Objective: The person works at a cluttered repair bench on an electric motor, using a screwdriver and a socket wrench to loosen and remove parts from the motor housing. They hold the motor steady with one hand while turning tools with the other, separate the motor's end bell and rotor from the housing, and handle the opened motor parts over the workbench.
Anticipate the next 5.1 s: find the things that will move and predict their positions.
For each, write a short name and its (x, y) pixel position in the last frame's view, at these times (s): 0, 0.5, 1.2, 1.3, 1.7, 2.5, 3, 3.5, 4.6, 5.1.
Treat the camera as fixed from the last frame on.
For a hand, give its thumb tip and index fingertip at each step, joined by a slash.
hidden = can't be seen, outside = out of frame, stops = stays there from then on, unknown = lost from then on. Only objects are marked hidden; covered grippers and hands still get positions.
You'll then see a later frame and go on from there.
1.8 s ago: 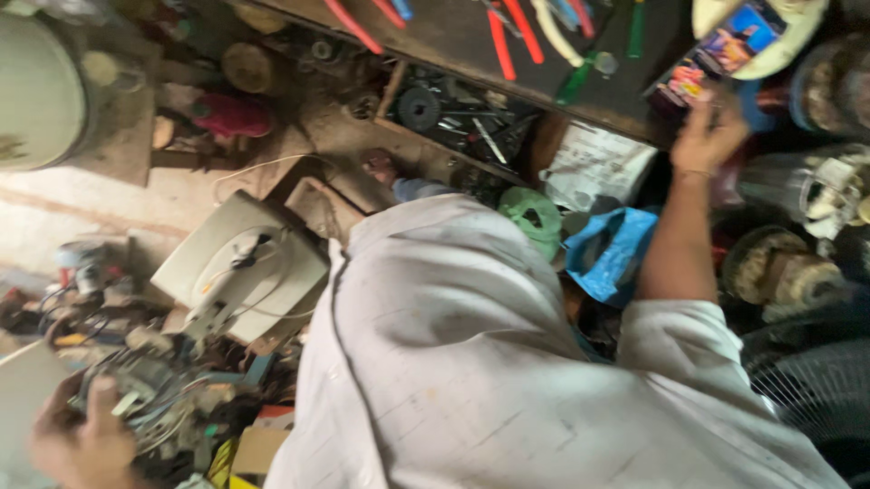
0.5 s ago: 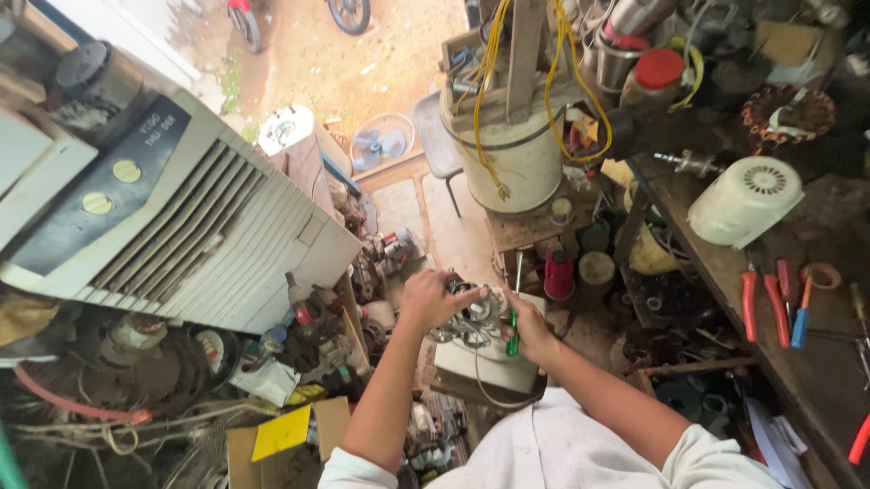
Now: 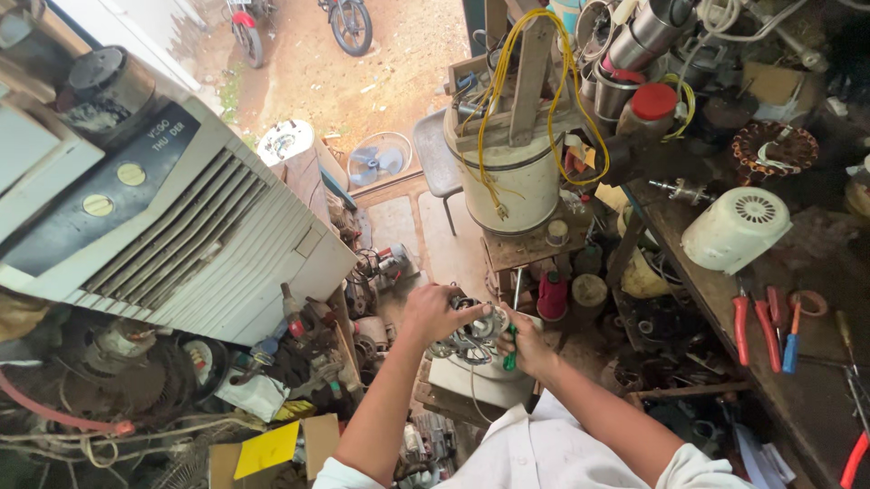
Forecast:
green-handled screwdriver: (513, 327) (516, 333) (516, 350) (525, 354) (575, 357) (528, 340) (521, 337) (528, 329) stops
left hand: (487, 313)/(453, 300) (489, 316)/(456, 301) (488, 336)/(463, 312) (488, 335)/(461, 301) (474, 333)/(434, 313) (469, 342)/(439, 309) (469, 341)/(440, 310) (468, 342)/(439, 309) (469, 333)/(442, 305) (470, 332)/(444, 303)
right hand: (504, 301)/(500, 319) (510, 305)/(502, 319) (512, 325)/(507, 345) (517, 332)/(512, 343) (575, 372)/(574, 346) (543, 351)/(549, 340) (537, 343)/(544, 334) (544, 325)/(549, 326) (530, 331)/(526, 316) (528, 336)/(531, 323)

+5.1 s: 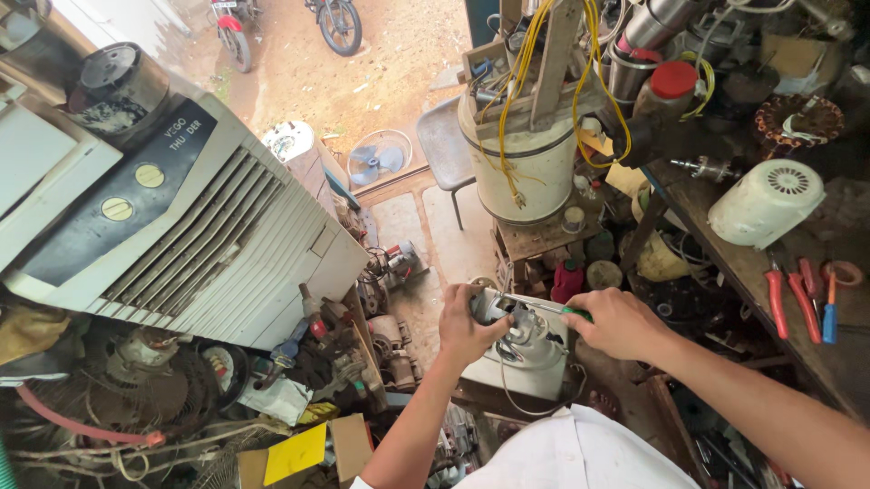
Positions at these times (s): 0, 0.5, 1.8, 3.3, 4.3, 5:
metal electric fan motor: (499, 315) (498, 315) (456, 314) (498, 309) stops
green-handled screwdriver: (563, 310) (561, 303) (512, 315) (551, 292) (549, 290) (557, 299)
left hand: (509, 319)/(479, 292) (509, 319)/(478, 293) (465, 326)/(444, 310) (505, 307)/(476, 287) stops
right hand: (570, 319)/(570, 307) (563, 315)/(571, 301) (537, 329)/(543, 328) (562, 301)/(559, 290) (567, 298)/(556, 279) (562, 303)/(567, 300)

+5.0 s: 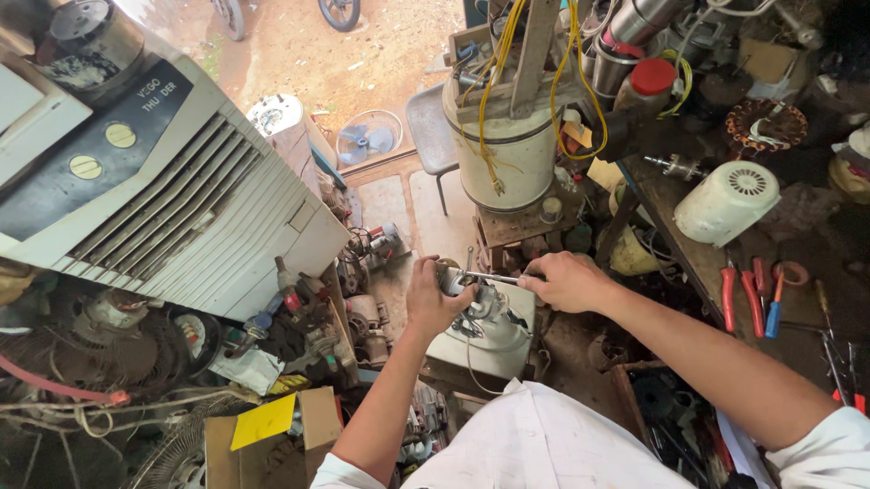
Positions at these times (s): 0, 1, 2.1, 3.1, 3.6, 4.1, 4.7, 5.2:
green-handled screwdriver: (518, 281) (524, 282) (517, 272) (526, 283) (516, 277) (522, 277) (515, 272) (513, 264)
right hand: (522, 285)/(528, 283) (529, 290)/(535, 281) (521, 283)/(528, 267) (536, 287)/(532, 274) (535, 289)/(521, 274) (529, 288)/(528, 274) (529, 277)/(530, 260) (547, 281)/(518, 260)

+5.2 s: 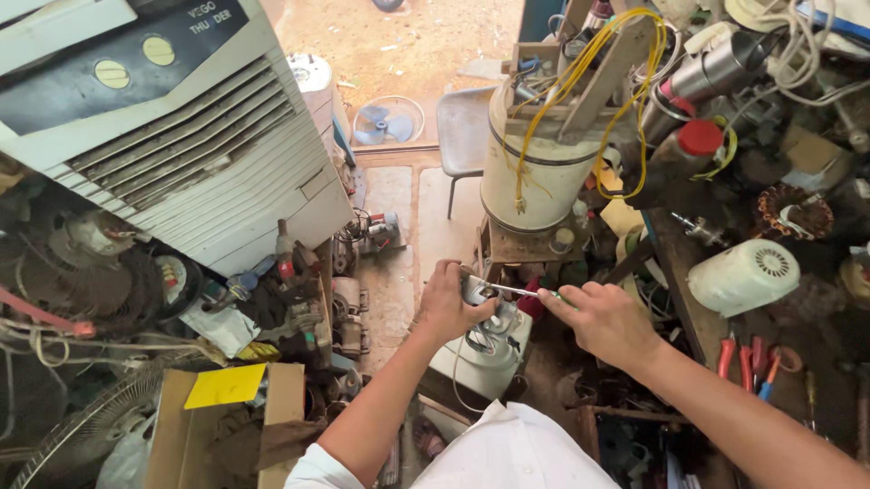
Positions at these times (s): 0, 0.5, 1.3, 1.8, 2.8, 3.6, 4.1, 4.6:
right hand: (568, 318)/(544, 291) (551, 311)/(554, 294) (552, 311)/(539, 311) (553, 310)/(546, 292) (550, 316)/(556, 300) (563, 300)/(578, 295) (564, 309)/(573, 299) (565, 321)/(568, 302)

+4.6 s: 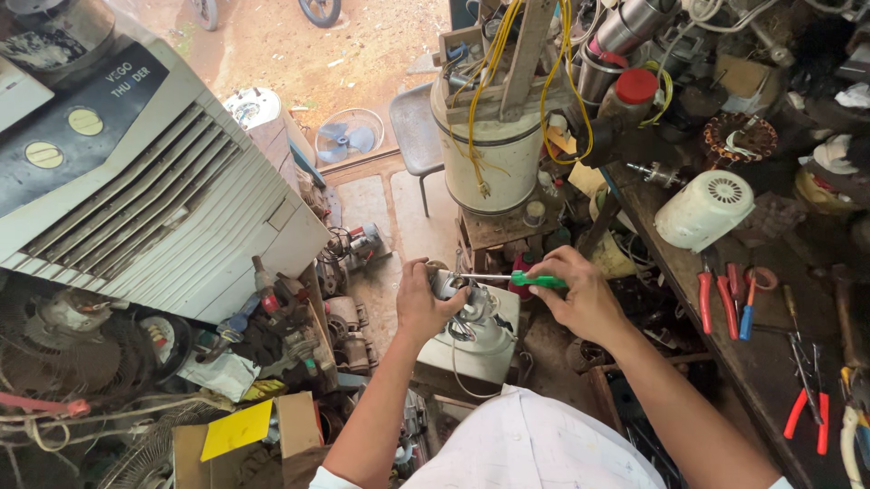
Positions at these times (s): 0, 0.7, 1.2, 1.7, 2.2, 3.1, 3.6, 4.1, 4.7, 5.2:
metal electric fan motor: (457, 291) (456, 292) (439, 302) (421, 308) (405, 306) (406, 310) (415, 309) (424, 309) stops
green-handled screwdriver: (513, 277) (513, 280) (562, 291) (758, 410) (769, 384) stops
left hand: (465, 291)/(435, 268) (464, 291)/(435, 268) (447, 301)/(422, 270) (424, 305)/(406, 290) (402, 303)/(386, 277) (409, 299)/(391, 279) (417, 302)/(392, 280) (432, 305)/(399, 279) (442, 303)/(412, 277) (431, 301)/(409, 285)
right hand: (533, 290)/(532, 271) (537, 288)/(541, 266) (584, 311)/(589, 302) (753, 426)/(761, 419) (780, 411)/(798, 410) outside outside outside outside outside

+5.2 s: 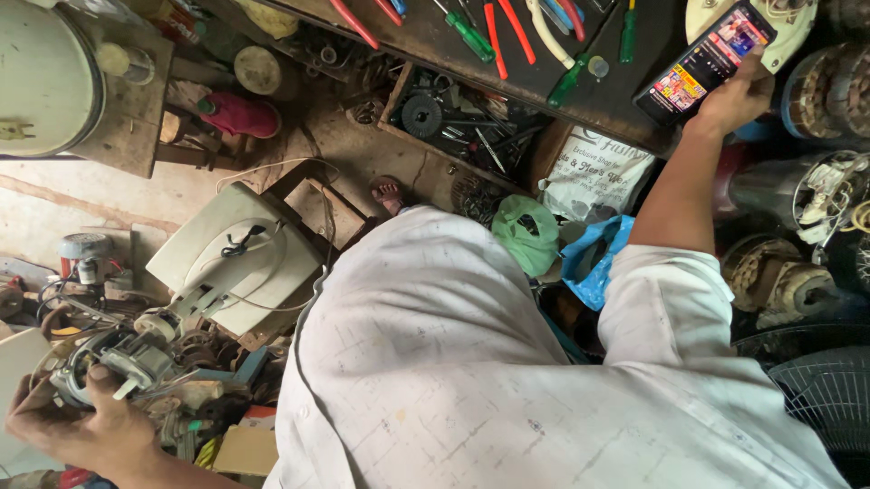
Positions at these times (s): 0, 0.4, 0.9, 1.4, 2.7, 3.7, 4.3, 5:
metal electric fan motor: (117, 367) (122, 368) (119, 367) (118, 367) (123, 361) (98, 331) (95, 329) (116, 318)
left hand: (97, 368)/(53, 385) (97, 363)/(52, 384) (98, 364)/(49, 383) (99, 368)/(49, 386) (121, 348)/(45, 367) (123, 326)/(50, 333) (123, 324)/(48, 333) (128, 315)/(38, 336)
right hand: (777, 28)/(758, 50) (776, 27)/(757, 40) (774, 17)/(759, 41) (738, 9)/(772, 46) outside (77, 326)/(75, 308) (66, 329)/(62, 308) (97, 285)/(95, 266)

